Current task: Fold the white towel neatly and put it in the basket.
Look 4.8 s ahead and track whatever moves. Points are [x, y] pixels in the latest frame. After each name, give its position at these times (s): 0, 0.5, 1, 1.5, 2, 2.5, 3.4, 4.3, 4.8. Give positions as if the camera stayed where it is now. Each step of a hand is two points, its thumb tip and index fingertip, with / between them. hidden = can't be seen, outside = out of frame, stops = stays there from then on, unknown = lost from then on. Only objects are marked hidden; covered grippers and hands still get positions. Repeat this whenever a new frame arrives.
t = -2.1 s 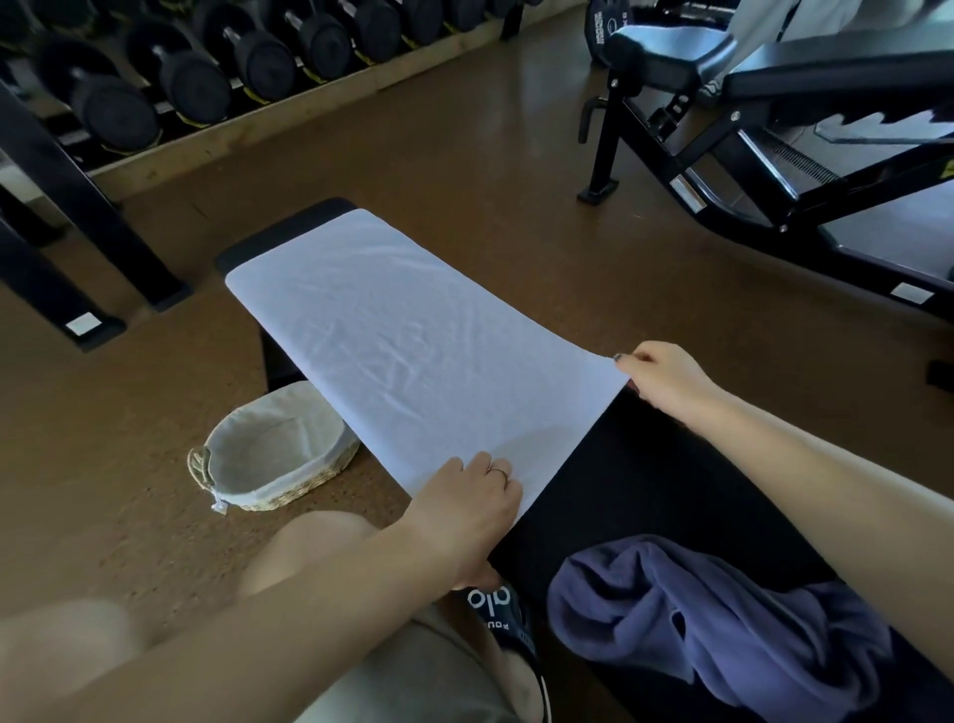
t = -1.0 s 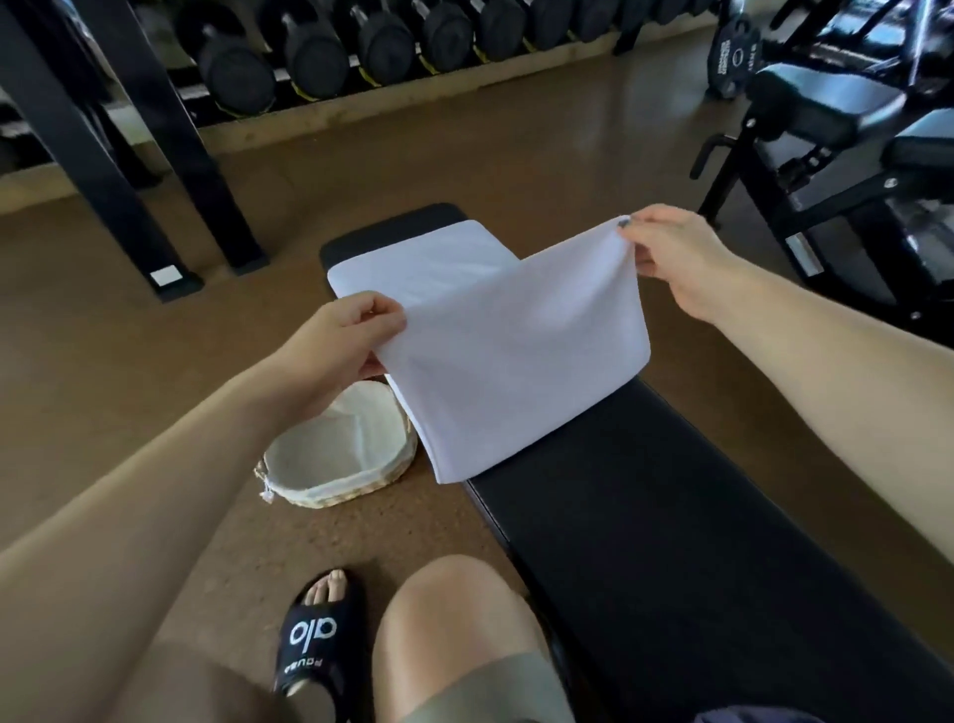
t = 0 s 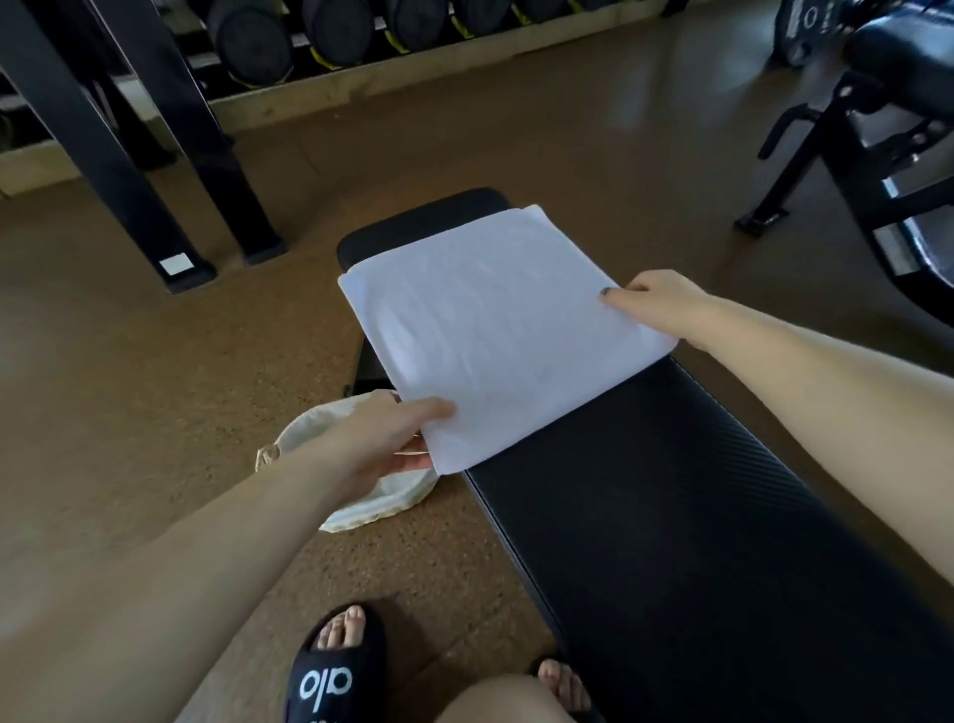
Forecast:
white towel: [499, 331] [573, 452] [585, 459] [585, 452] [584, 455] [586, 460] [595, 436] [602, 414] [568, 348]
left hand: [455, 406]/[451, 402] [496, 593]/[496, 573] [414, 397]/[410, 399] [391, 356]/[402, 359] [401, 350]/[407, 350] [402, 343]/[405, 348] [386, 311]/[384, 310] [238, 202]/[302, 198] [273, 174]/[310, 169]
right hand: [603, 289]/[616, 305] [748, 451]/[757, 460] [645, 323]/[654, 305] [651, 276]/[656, 283] [616, 295]/[608, 288] [612, 294]/[609, 290] [769, 234]/[767, 243] outside/[946, 209] [908, 150]/[878, 160]

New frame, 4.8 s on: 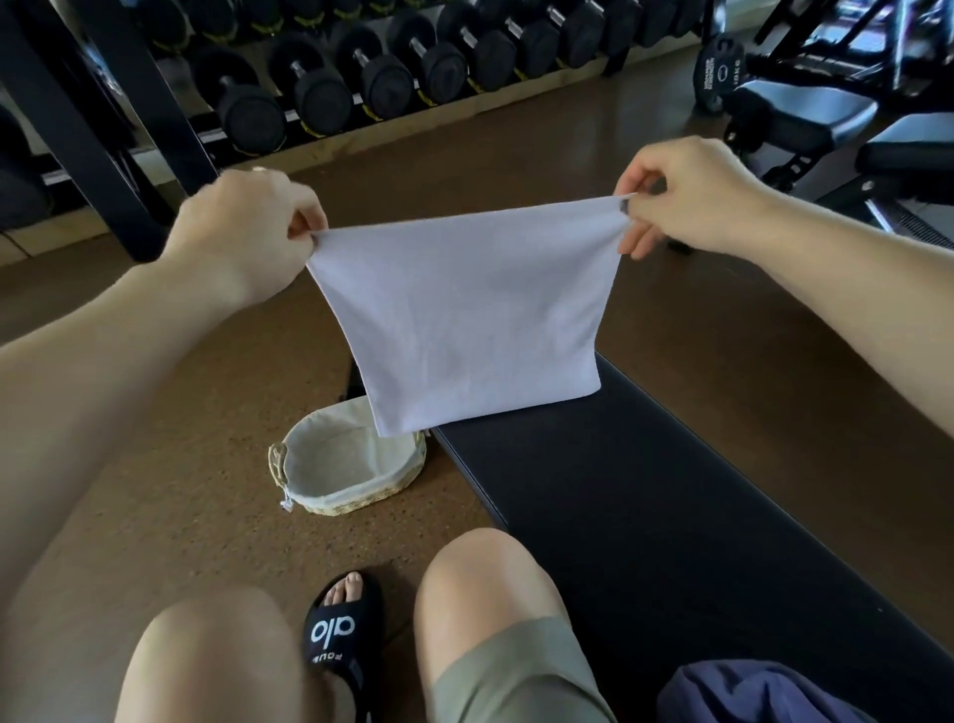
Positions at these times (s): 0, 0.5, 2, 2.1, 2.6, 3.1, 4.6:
white towel: [474, 310] [486, 142] [520, 424] [522, 424] [525, 422] [531, 424] [570, 442]
left hand: [302, 221]/[320, 217] [320, 94]/[329, 88] [511, 357]/[511, 320] [522, 351]/[522, 319] [453, 337]/[443, 307] [430, 392]/[426, 400] [429, 394]/[418, 392]
right hand: [638, 191]/[627, 196] [668, 76]/[652, 75] [536, 366]/[545, 329] [530, 369]/[539, 334] [609, 352]/[629, 343] [642, 370]/[640, 358] [714, 442]/[725, 430]

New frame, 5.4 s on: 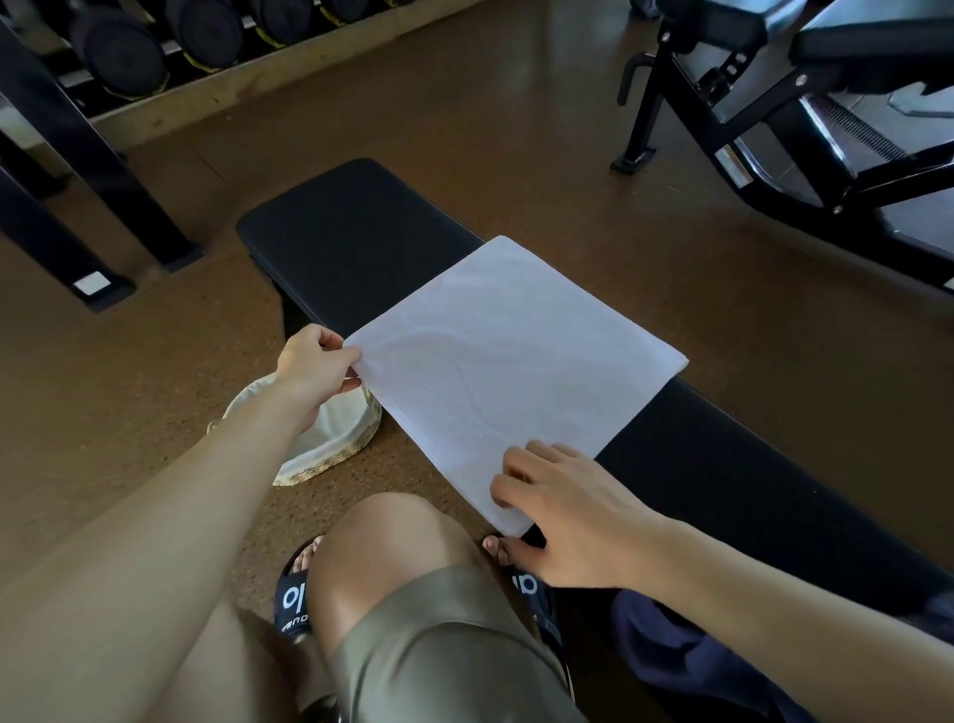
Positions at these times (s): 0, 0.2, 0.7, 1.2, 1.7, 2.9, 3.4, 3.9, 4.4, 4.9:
white towel: [510, 373] [509, 371] [513, 366] [508, 363] [476, 338] [459, 329] [468, 338] [498, 370] [493, 373] [487, 364]
left hand: [354, 351]/[344, 344] [357, 352]/[346, 341] [536, 471]/[515, 439] [522, 529]/[526, 491] [415, 385]/[395, 393] [347, 336]/[346, 341] [345, 316]/[328, 324] [387, 300]/[390, 282] [481, 355]/[491, 317] [452, 328]/[449, 278]
right hand: [502, 541]/[507, 509] [522, 552]/[517, 531] [629, 348]/[651, 310] [664, 340]/[661, 321] [598, 253]/[586, 242] [508, 232]/[524, 257] [545, 268]/[557, 292] [600, 389]/[608, 395] [481, 395]/[492, 346] [482, 400]/[500, 351]

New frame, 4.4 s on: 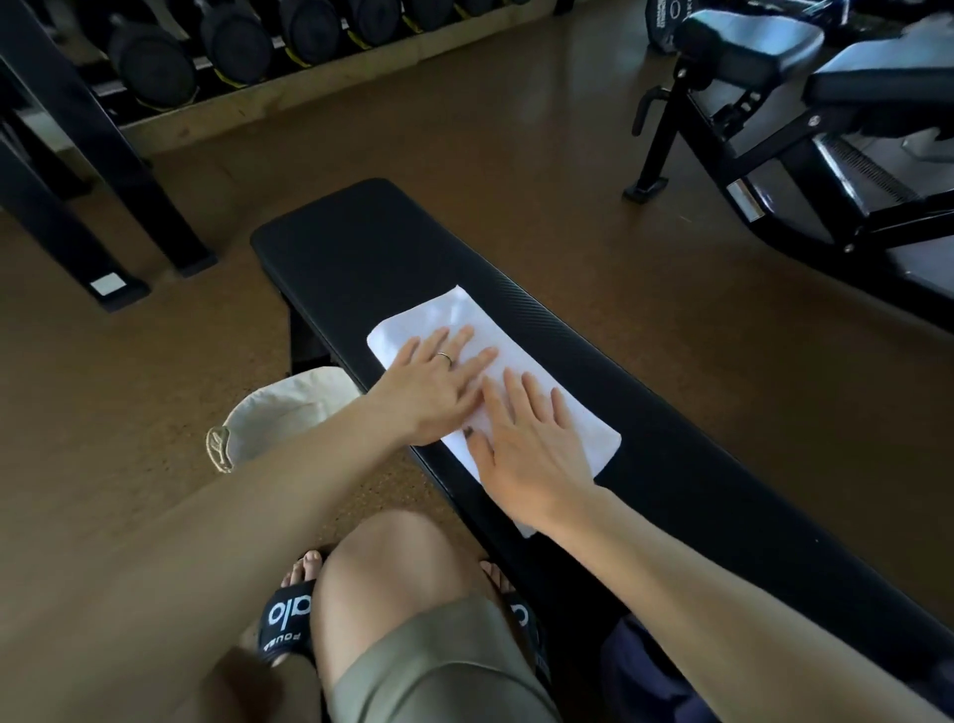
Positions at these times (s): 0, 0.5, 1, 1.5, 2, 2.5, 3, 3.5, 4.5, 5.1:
white towel: [492, 400] [487, 390] [482, 397] [483, 419] [484, 422] [491, 411] [487, 397] [486, 394] [477, 388] [465, 377]
left hand: [481, 379]/[494, 342] [454, 350]/[454, 301] [446, 372]/[451, 321] [414, 361]/[389, 316] [371, 333]/[369, 329] [465, 377]/[458, 323] [574, 526]/[531, 456] [543, 486]/[528, 447] [485, 445]/[483, 449] [458, 417]/[465, 416]
right hand: [478, 422]/[493, 372] [480, 426]/[501, 376] [464, 403]/[479, 359] [457, 339]/[468, 319] [444, 315]/[450, 285] [511, 318]/[516, 289] [575, 433]/[594, 411] [600, 417]/[580, 398] [585, 410]/[546, 387] [542, 372]/[557, 389]

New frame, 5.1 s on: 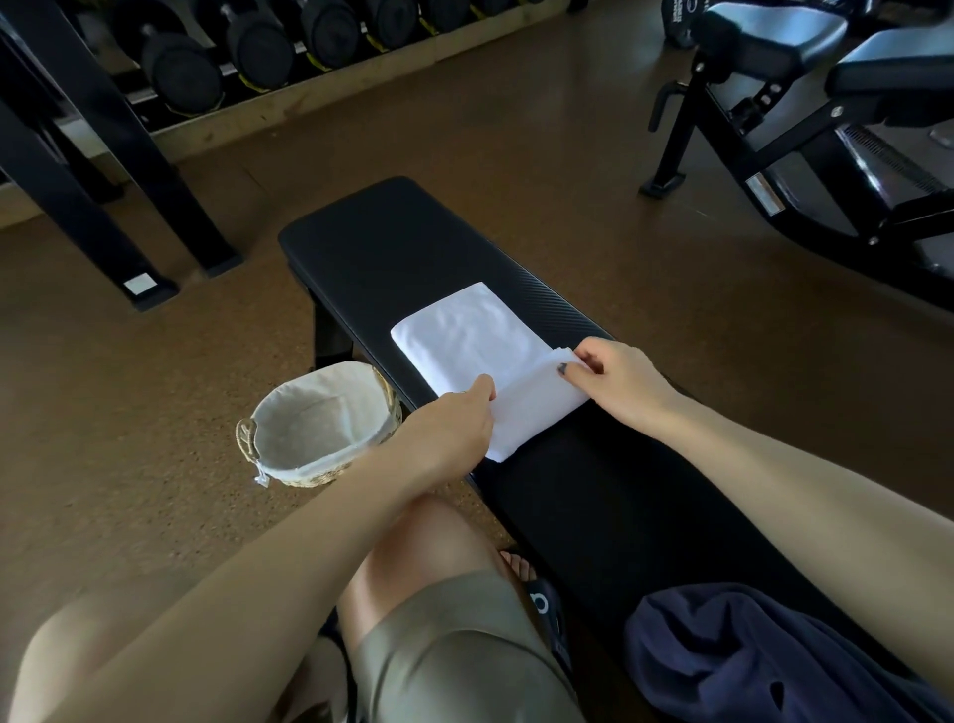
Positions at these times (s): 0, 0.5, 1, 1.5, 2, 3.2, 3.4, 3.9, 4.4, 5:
white towel: [489, 365] [482, 360] [482, 354] [475, 343] [466, 344] [458, 341] [450, 332] [436, 362] [359, 390] [288, 405]
left hand: [482, 404]/[488, 404] [493, 410]/[529, 391] [500, 428]/[507, 403] [470, 389]/[466, 369] [446, 359]/[438, 352] [419, 346]/[422, 341] [403, 313]/[403, 326] [394, 343]/[398, 360] [345, 351]/[321, 347] [289, 365]/[267, 349]
right hand: [563, 362]/[578, 378] [562, 380]/[549, 365] [576, 403]/[544, 380] [541, 343]/[538, 347] [522, 324]/[532, 326] [495, 326]/[502, 333] [484, 304]/[482, 301] [467, 339]/[477, 344] [400, 395]/[403, 381] [275, 408]/[293, 407]

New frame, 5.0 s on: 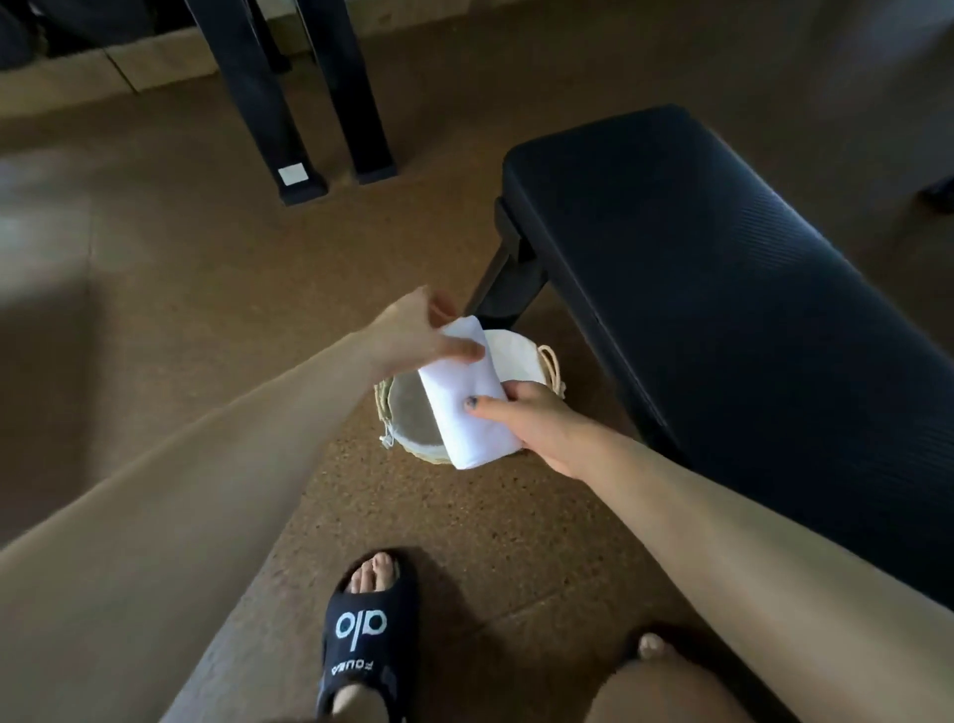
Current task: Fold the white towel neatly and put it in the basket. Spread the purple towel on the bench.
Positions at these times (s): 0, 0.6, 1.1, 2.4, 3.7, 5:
white towel: [467, 394] [503, 380] [511, 374] [626, 504] stops
left hand: [488, 346]/[456, 311] [494, 365]/[483, 344] [500, 377]/[508, 355] outside outside unknown
right hand: [460, 399]/[467, 395] [508, 384]/[509, 396] [507, 387]/[515, 374] outside outside unknown

